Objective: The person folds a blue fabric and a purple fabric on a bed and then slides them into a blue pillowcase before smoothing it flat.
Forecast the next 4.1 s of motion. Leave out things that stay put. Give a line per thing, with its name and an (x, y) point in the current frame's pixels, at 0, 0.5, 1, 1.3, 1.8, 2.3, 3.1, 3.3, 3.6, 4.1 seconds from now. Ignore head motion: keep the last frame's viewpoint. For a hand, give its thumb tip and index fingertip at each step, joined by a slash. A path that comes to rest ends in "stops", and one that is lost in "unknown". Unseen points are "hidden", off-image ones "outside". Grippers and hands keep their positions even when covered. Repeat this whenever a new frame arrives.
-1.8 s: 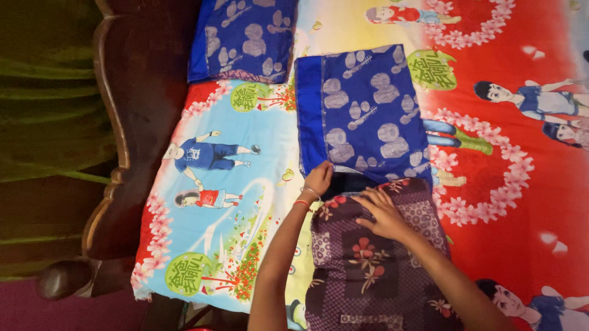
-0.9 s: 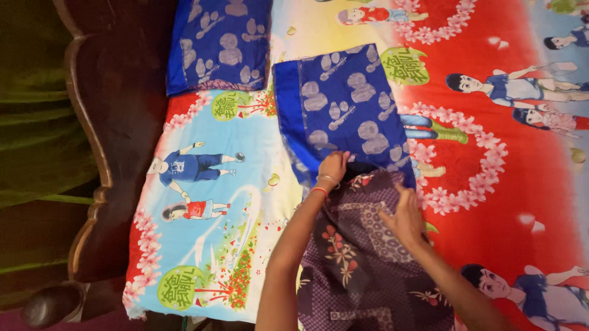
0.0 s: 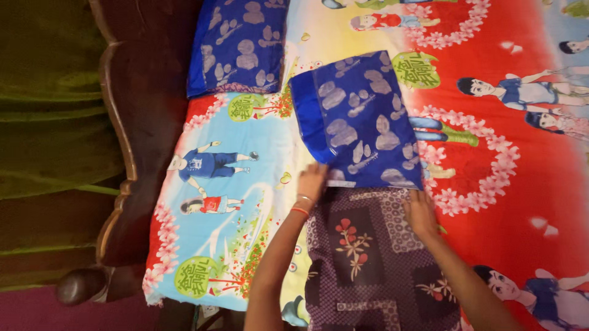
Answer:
blue patterned pillowcase: (359, 123) (352, 120) (358, 124) (357, 133) (354, 139) (358, 154) (357, 157) (360, 156) (363, 168) (367, 169)
purple floral pillow: (379, 259) (373, 259) (381, 262) (379, 266) (382, 278) (383, 290) (383, 299) (384, 300) (380, 302) (393, 297)
left hand: (322, 180)/(323, 167) (306, 183)/(301, 182) (309, 202)/(309, 197) (332, 225)/(333, 215) (341, 234)/(341, 222) (341, 248)/(345, 237) (405, 202)/(402, 191) (410, 201)/(409, 199) (433, 235)/(431, 232) (349, 232)/(346, 215)
right hand: (402, 200)/(411, 185) (356, 213)/(351, 206) (331, 242)/(323, 227) (346, 231)/(338, 217) (368, 212)/(369, 204) (357, 240)/(358, 231) (392, 237)/(416, 209) (393, 239)/(408, 221) (390, 250)/(396, 233) (426, 236)/(429, 225)

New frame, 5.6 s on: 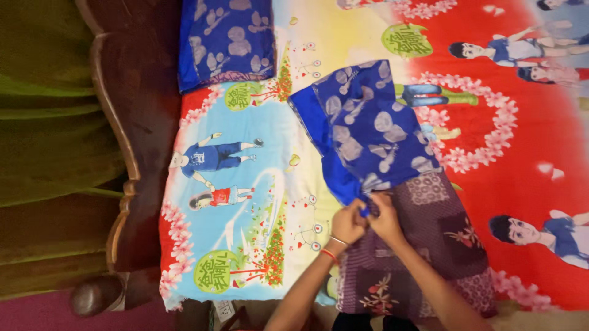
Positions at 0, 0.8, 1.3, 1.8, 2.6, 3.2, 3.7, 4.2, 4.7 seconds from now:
blue patterned pillowcase: (363, 131) (373, 145) (368, 137) (388, 139) (374, 146) (375, 138) (380, 129) (384, 136) (382, 153)
purple floral pillow: (414, 244) (415, 251) (414, 248) (408, 245) (410, 256) (419, 247) (435, 236) (436, 241) (421, 242)
left hand: (365, 220)/(365, 214) (405, 204)/(406, 193) (434, 165)/(432, 165) (438, 204)/(456, 192) (335, 215)/(330, 209) (351, 216)/(346, 207) (384, 186)/(382, 181) (389, 212)/(386, 214) (375, 252)/(379, 244)
right hand: (371, 209)/(372, 196) (436, 193)/(446, 186) (415, 209)/(425, 189) (415, 203)/(420, 193) (423, 221)/(421, 216) (363, 226)/(380, 199) (434, 181)/(438, 170) (420, 189)/(431, 173) (370, 229)/(367, 213)

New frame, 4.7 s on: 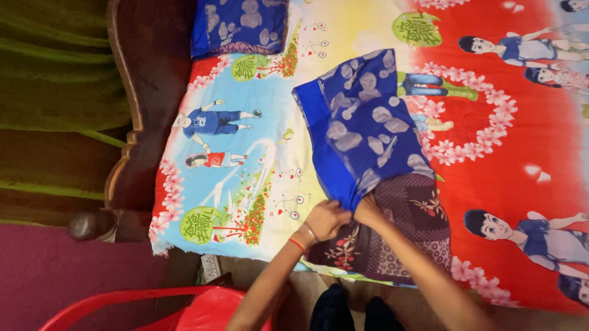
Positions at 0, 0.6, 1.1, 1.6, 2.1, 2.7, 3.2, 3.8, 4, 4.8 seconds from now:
blue patterned pillowcase: (361, 129) (359, 123) (361, 132) (350, 134) (363, 141) (368, 138) (365, 145) (363, 141) (365, 130) (343, 35)
purple floral pillow: (391, 222) (388, 221) (388, 226) (381, 236) (368, 230) (381, 238) (378, 245) (376, 238) (376, 220) (412, 103)
left hand: (340, 222)/(345, 215) (365, 183)/(364, 175) (399, 192)/(402, 189) (409, 161)/(407, 161) (421, 209)/(423, 202) (335, 209)/(338, 201) (329, 226)/(333, 220) (320, 194)/(319, 194) (318, 175)/(325, 175) (378, 22)/(377, 19)
right hand: (345, 205)/(345, 190) (420, 183)/(422, 186) (400, 176)/(402, 172) (386, 197)/(392, 178) (400, 196)/(403, 190) (419, 210)/(419, 202) (427, 221)/(429, 220) (412, 194)/(418, 181) (424, 171)/(429, 160) (413, 107)/(404, 111)

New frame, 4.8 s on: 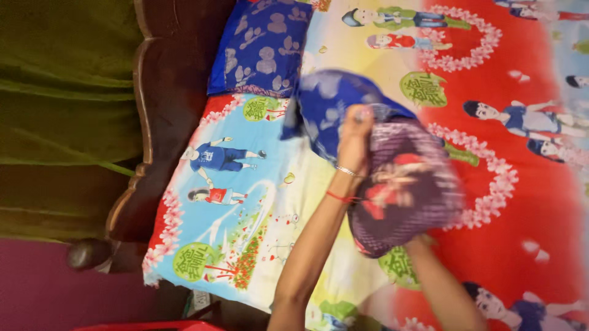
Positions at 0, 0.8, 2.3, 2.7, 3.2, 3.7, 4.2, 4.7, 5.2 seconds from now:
blue patterned pillowcase: (339, 110) (354, 109) (355, 131) (354, 130) (354, 138) (366, 125) (344, 97) (342, 112) (340, 114)
purple floral pillow: (403, 184) (369, 190) (370, 216) (369, 216) (365, 222) (373, 201) (361, 183) (360, 189) (364, 191)
left hand: (370, 112)/(370, 108) (327, 174)/(323, 160) (325, 191)/(328, 182) (319, 200)/(321, 193) (308, 195)/(307, 185) (339, 162)/(346, 150) (422, 152)/(424, 140) (328, 165)/(326, 160) (343, 182)/(342, 171)
right hand: (406, 181)/(398, 182) (385, 198)/(381, 202) (405, 190)/(400, 184) (420, 178)/(419, 170) (415, 197)/(415, 180) (419, 174)/(415, 176) (356, 207)/(352, 212) (375, 165)/(374, 155) (368, 168)/(373, 153)

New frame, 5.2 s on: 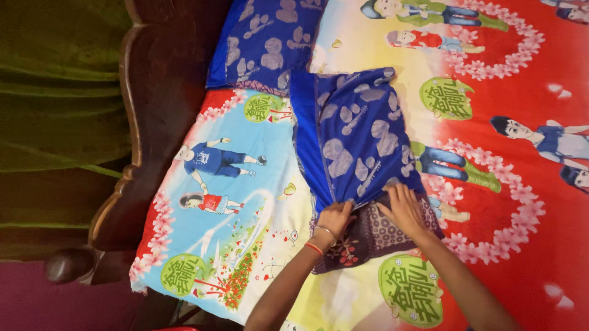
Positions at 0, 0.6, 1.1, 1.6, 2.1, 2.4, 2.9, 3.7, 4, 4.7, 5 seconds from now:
blue patterned pillowcase: (352, 138) (352, 142) (356, 152) (355, 149) (353, 134) (356, 138) (354, 141) (357, 161) (347, 158) (348, 169) (360, 169)
purple floral pillow: (373, 232) (369, 240) (369, 240) (369, 240) (383, 220) (390, 219) (385, 227) (395, 239) (390, 235) (352, 252) (373, 254)
left hand: (349, 216)/(349, 204) (312, 211)/(314, 194) (307, 232)/(306, 225) (309, 228)/(306, 220) (335, 199)/(338, 184) (322, 222)/(319, 217) (330, 225)/(324, 213) (385, 230)/(392, 212) (405, 198)/(410, 188) (379, 252)/(385, 242) (312, 244)/(299, 228)
right hand: (380, 205)/(387, 188) (429, 197)/(431, 186) (428, 214)/(428, 202) (422, 210)/(428, 197) (333, 240)/(358, 198) (344, 214)/(357, 187) (360, 238)/(353, 228) (419, 221)/(425, 220) (407, 227)/(412, 220) (405, 246)/(405, 249) (420, 244)/(431, 231)

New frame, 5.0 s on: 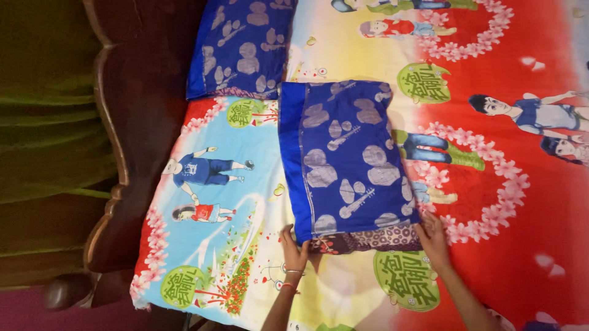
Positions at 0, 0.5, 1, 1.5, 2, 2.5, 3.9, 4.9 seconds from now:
blue patterned pillowcase: (346, 159) (343, 133) (374, 91) (364, 109) (364, 129) (366, 128) (388, 188) (369, 171)
purple floral pillow: (364, 240) (357, 211) (364, 182) (349, 175) (349, 175) (358, 187) (502, 98) outside
left hand: (308, 240)/(294, 225) (312, 184)/(318, 179) (454, 198)/(460, 183) (328, 168)/(326, 163) (326, 200)/(330, 192) (309, 198)/(304, 189) (249, 20)/(230, 40) (325, 244)/(324, 232)
right hand: (413, 224)/(422, 210) (393, 210)/(409, 190) (347, 215)/(346, 211) (377, 172)/(382, 158) (390, 214)/(392, 206) (429, 203)/(432, 191) outside (428, 252)/(436, 229)

